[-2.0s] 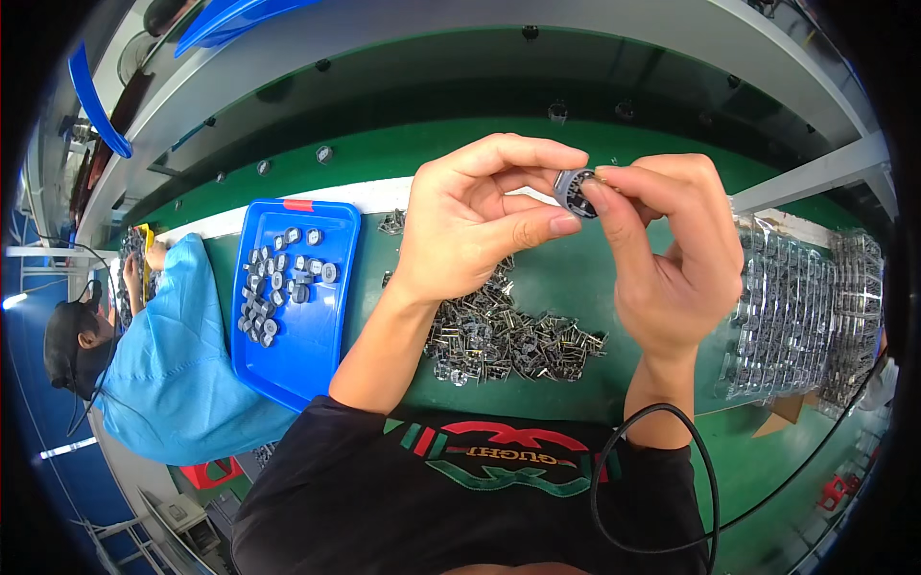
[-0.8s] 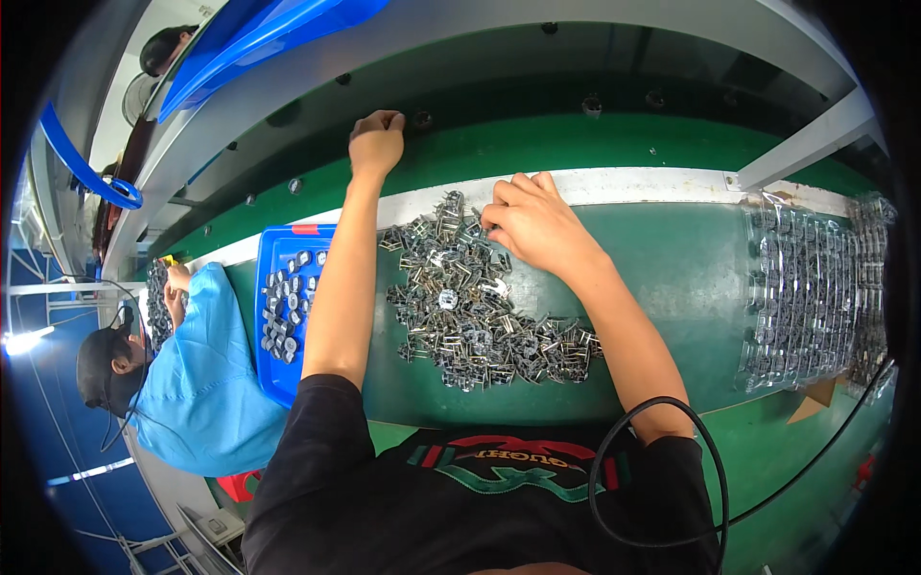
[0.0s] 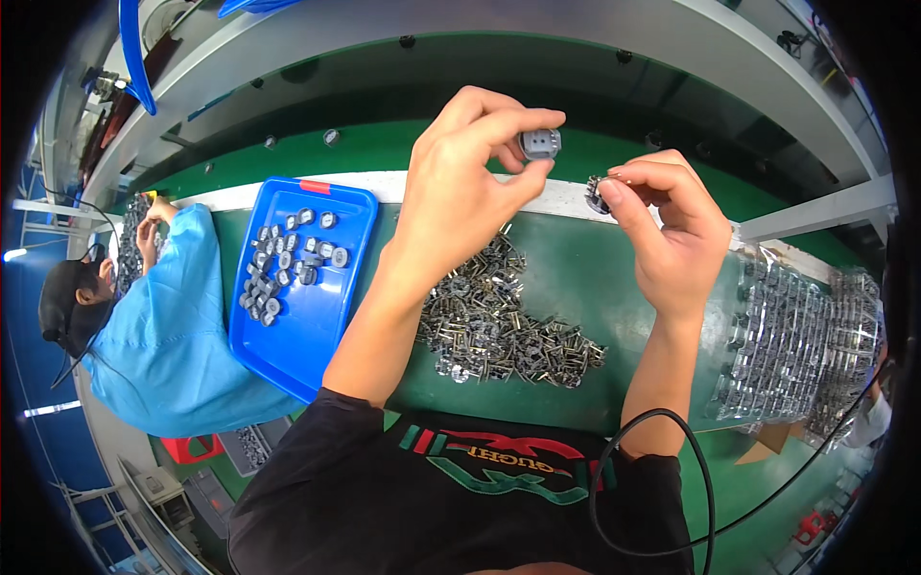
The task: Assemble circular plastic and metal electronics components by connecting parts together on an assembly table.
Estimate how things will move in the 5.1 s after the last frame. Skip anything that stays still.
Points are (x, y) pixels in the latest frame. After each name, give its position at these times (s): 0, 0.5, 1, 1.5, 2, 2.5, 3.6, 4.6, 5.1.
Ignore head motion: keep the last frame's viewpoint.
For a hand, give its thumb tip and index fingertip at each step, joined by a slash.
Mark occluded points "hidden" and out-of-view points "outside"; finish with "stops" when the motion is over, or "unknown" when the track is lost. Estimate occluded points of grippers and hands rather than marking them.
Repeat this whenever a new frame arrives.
gray round plastic housing: (540, 144) (590, 152) (630, 171) (648, 198) (489, 93) stops
gray round plastic housing: (331, 138) (331, 138) (331, 138) (331, 138) hidden hidden (544, 146) (590, 186) (519, 223)
round metal-pronged insert: (597, 196) (616, 187) (614, 205) (599, 206) (472, 95) (462, 98) hidden hidden hidden
round metal-pronged insert: hidden hidden hidden hidden hidden (508, 220) (599, 190) (592, 191) (531, 214)
left hand: (534, 167)/(555, 119) (576, 177)/(595, 132) (581, 219)/(583, 158) (576, 226)/(583, 161) (464, 93)/(463, 83) (434, 96)/(428, 88) (509, 123)/(542, 105) (564, 186)/(585, 144) (527, 227)/(529, 189)
right hand: (603, 185)/(615, 173) (625, 178)/(641, 169) (626, 201)/(647, 188) (615, 199)/(633, 189) (536, 208)/(524, 194) (516, 215)/(510, 207) (615, 191)/(598, 166) (602, 181)/(615, 169) (543, 218)/(541, 204)

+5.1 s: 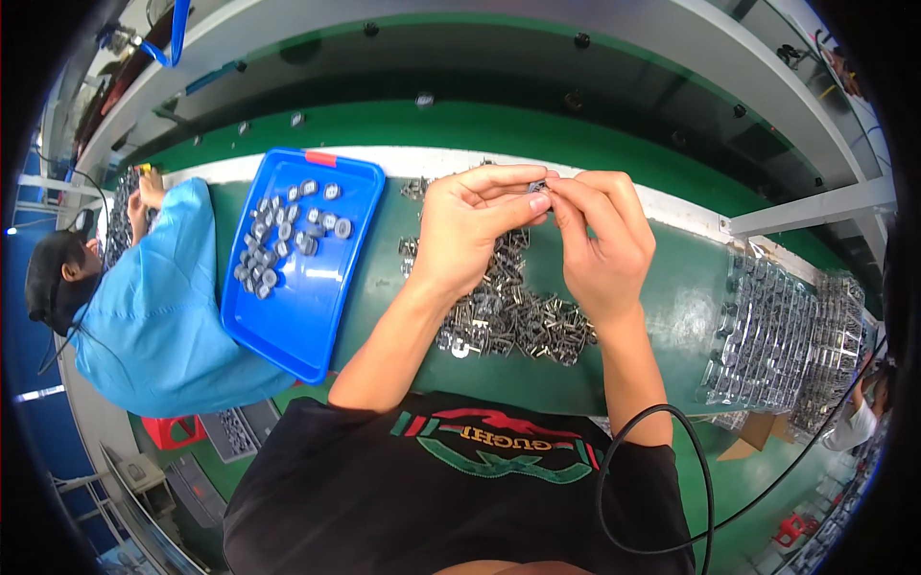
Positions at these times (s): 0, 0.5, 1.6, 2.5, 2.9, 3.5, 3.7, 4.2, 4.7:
gray round plastic housing: (540, 191) (480, 107) (632, 93) stops
gray round plastic housing: (424, 101) hidden (551, 210) (547, 223) (485, 136) (523, 96) stops
gray round plastic housing: (298, 119) (298, 119) (298, 119) (298, 119) (298, 119) (403, 130) (442, 138) (534, 163) (560, 196)
round metal-pronged insert: (543, 190) (480, 109) hidden hidden hidden hidden hidden hidden hidden
round metal-pronged insert: hidden hidden (585, 216) (552, 222) (493, 137) (523, 93) stops
round metal-pronged insert: hidden hidden hidden hidden hidden hidden hidden (579, 233) (602, 233)
left hand: (538, 202)/(541, 168) (474, 107)/(470, 99) (526, 220)/(538, 193) (531, 247)/(537, 212) (466, 136)/(462, 123) (420, 105)/(416, 89) (414, 124)/(413, 109) (496, 152)/(517, 146) (516, 193)/(527, 193)
right hand: (554, 194)/(555, 180) (536, 235)/(534, 212) (573, 231)/(578, 214) (542, 238)/(545, 219) (538, 234)/(535, 220) (537, 252)/(526, 230) (549, 256)/(537, 230) (572, 238)/(555, 219) (597, 237)/(589, 216)

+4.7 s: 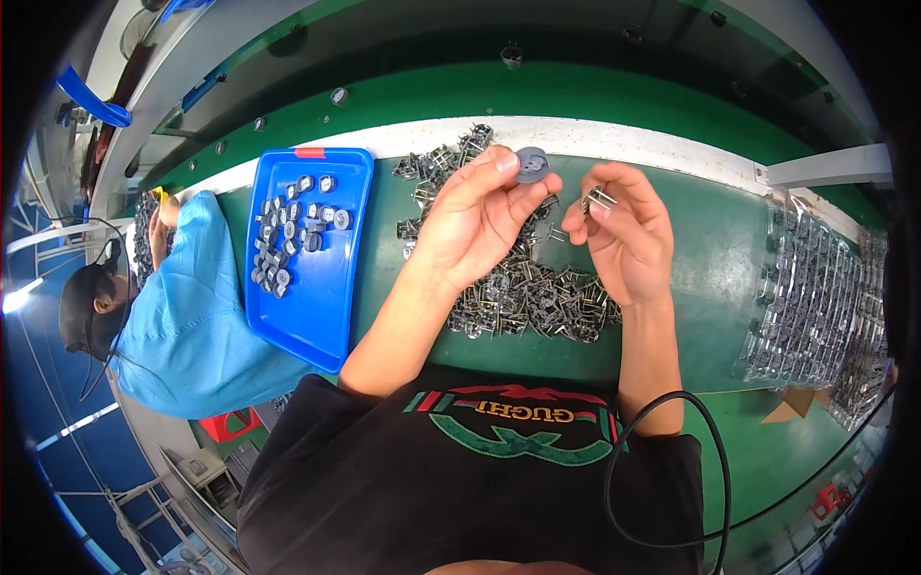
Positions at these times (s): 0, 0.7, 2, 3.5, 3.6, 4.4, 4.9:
gray round plastic housing: (530, 165) (580, 213) (461, 49) (643, 57) stops
gray round plastic housing: (340, 96) (340, 96) hidden (595, 214) (599, 209) (591, 209) (571, 175)
round metal-pronged insert: (596, 203) (598, 215) (465, 49) (548, 45) (548, 45) (548, 45) hidden
round metal-pronged insert: hidden hidden hidden (620, 192) (623, 197) (599, 212) (580, 179)
left hand: (501, 159)/(514, 158) (552, 198)/(576, 178) (467, 46)/(456, 42) (553, 208)/(579, 176) (553, 204)/(580, 169) (569, 221)/(575, 178) (544, 159)/(547, 138)
right hand: (603, 201)/(592, 175) (599, 210)/(609, 196) (565, 210)/(544, 191) (625, 187)/(633, 174) (626, 189)/(634, 177) (594, 203)/(610, 197) (577, 191)/(572, 167)

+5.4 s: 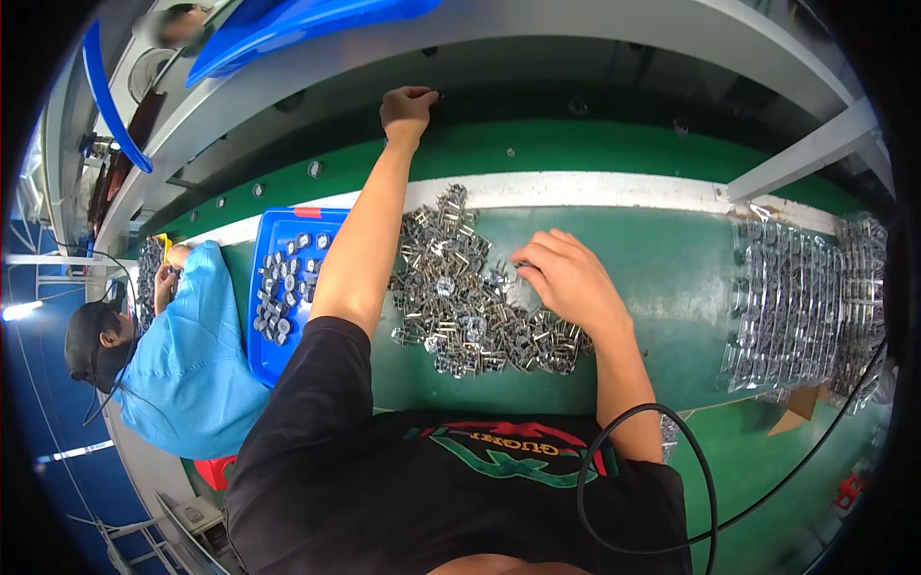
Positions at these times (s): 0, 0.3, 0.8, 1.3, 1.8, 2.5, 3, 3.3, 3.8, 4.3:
gray round plastic housing: (435, 96) (559, 94) stops
gray round plastic housing: (396, 153) (396, 153) (464, 177) (524, 241) (545, 239) (527, 211) (450, 110) (578, 117) stops
gray round plastic housing: (314, 168) (314, 168) (314, 168) (314, 168) (314, 168) (314, 168) (314, 168) (314, 168) (486, 181) (542, 248)
round metal-pronged insert: (521, 266) (529, 254) (540, 247) (545, 238) (549, 242) (532, 214) (447, 110) (467, 106) (467, 106) hidden
left hand: (437, 94)/(430, 93) (412, 110)/(398, 109) (477, 188)/(471, 162) (520, 232)/(543, 216) (526, 248)/(536, 216) (518, 212)/(519, 189) (436, 103)/(430, 98) (434, 126)/(425, 120) (489, 189)/(487, 159) (533, 266)/(533, 225)
right hand: (527, 271)/(525, 265) (542, 268)/(534, 257) (553, 242)/(538, 236) (554, 239)/(557, 225) (556, 237)/(563, 228) (550, 240)/(537, 224) (542, 269)/(530, 261) (546, 272)/(538, 265) (548, 239)/(554, 235) (553, 246)/(564, 244)

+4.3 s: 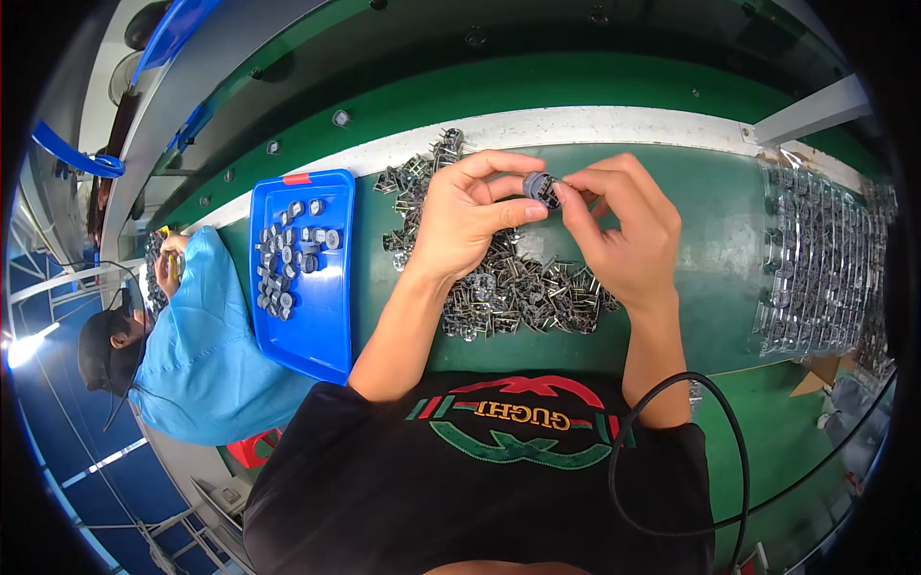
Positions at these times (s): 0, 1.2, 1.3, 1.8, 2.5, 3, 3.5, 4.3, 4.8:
gray round plastic housing: (537, 187) (478, 76) (455, 55) (449, 38) stops
gray round plastic housing: (341, 118) hidden hidden hidden (509, 155) (535, 177) (528, 158) (427, 47) (461, 36)
gray round plastic housing: (273, 147) (273, 147) (273, 147) (273, 147) (273, 147) (273, 147) (273, 147) (361, 99) (412, 79)
round metal-pronged insert: (551, 196) (481, 75) (457, 56) (450, 37) (450, 37) hidden hidden hidden hidden
round metal-pronged insert: hidden hidden hidden (503, 222) (545, 184) (538, 193) (527, 166) (430, 53) (448, 42)
left hand: (541, 212)/(537, 165) (444, 72)/(440, 56) (432, 56)/(425, 45) (410, 86)/(394, 75) (509, 176)/(511, 132) (528, 213)/(529, 163) (516, 168)/(521, 140) (415, 48)/(410, 46) (425, 93)/(411, 72)
right hand: (562, 187)/(575, 185) (517, 212)/(518, 198) (502, 225)/(509, 215) (511, 222)/(508, 216) (547, 184)/(551, 164) (546, 189)/(553, 178) (541, 178)/(544, 156) (518, 227)/(520, 224) (520, 212)/(511, 200)

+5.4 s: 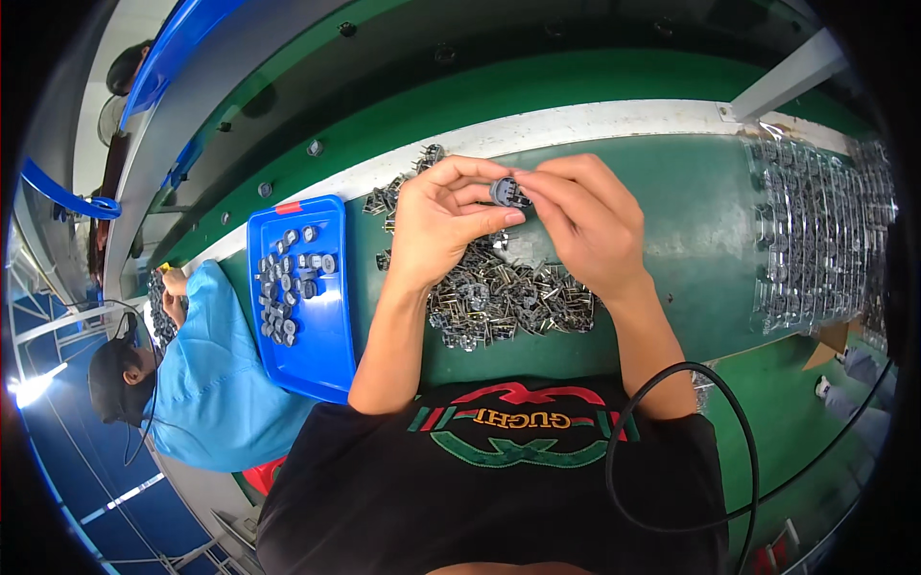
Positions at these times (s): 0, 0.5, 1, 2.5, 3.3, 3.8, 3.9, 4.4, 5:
gray round plastic housing: (504, 191) (509, 188) (512, 195) (469, 51) stops
gray round plastic housing: (315, 147) (315, 147) (315, 147) (388, 111) (492, 218) (484, 221) (490, 209) (432, 84) (414, 62)
gray round plastic housing: (265, 188) (265, 188) (265, 188) (265, 188) (265, 188) (265, 188) (265, 188) (343, 144) (395, 121)
round metal-pronged insert: (518, 196) (514, 190) (514, 195) (421, 65) hidden hidden hidden hidden hidden
round metal-pronged insert: hidden hidden hidden (508, 236) (509, 216) (490, 219) (494, 207) (435, 83) (413, 60)
left hand: (513, 211)/(502, 170) (517, 211)/(504, 169) (517, 214)/(508, 172) (400, 115)/(394, 95) (499, 236)/(504, 182) (504, 236)/(498, 175) (507, 222)/(500, 171) (431, 82)/(431, 67) (402, 121)/(384, 108)
right hand: (534, 192)/(527, 173) (534, 191)/(531, 174) (535, 198)/(524, 175) (523, 227)/(507, 219) (525, 206)/(516, 193) (521, 219)/(501, 204) (523, 211)/(499, 192) (524, 220)/(531, 204) (520, 222)/(530, 218)

